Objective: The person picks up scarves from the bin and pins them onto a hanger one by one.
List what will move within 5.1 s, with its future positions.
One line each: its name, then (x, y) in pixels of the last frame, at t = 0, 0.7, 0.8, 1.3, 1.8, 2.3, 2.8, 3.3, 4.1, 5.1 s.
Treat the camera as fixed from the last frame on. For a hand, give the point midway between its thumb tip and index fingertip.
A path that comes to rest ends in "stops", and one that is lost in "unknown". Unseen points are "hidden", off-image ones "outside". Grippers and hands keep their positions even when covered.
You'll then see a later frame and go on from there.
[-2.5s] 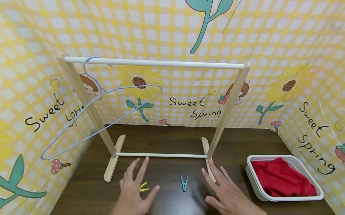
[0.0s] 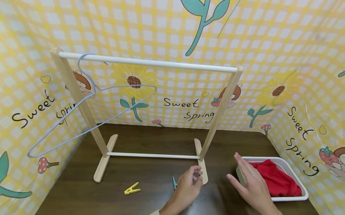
left hand: (196, 171) (202, 173) (203, 173) (205, 174) (212, 175) (217, 176) (220, 175) (224, 174) (228, 174) (234, 173)
right hand: (224, 165) (237, 161) (239, 162) (246, 160) (253, 159) (259, 159) (263, 160) (267, 160) (273, 162) (271, 164)

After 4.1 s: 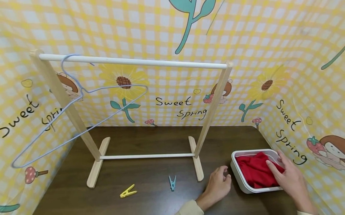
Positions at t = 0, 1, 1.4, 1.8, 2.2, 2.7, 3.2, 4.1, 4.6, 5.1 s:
left hand: (223, 170) (228, 168) (229, 166) (231, 167) (232, 167) (234, 170) (235, 169) (234, 164) (233, 163) (234, 166)
right hand: (265, 155) (263, 157) (264, 158) (265, 159) (265, 160) (266, 160) (266, 158) (265, 152) (259, 156) (260, 162)

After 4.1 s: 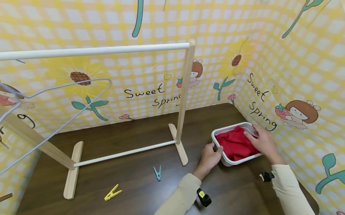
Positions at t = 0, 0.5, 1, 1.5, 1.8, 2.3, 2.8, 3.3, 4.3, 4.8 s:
right hand: (241, 129) (236, 133) (238, 139) (236, 140) (237, 138) (235, 139) (234, 139) (233, 140) (234, 140) (233, 136)

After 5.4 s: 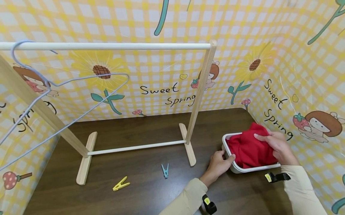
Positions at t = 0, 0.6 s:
right hand: (248, 134) (252, 128)

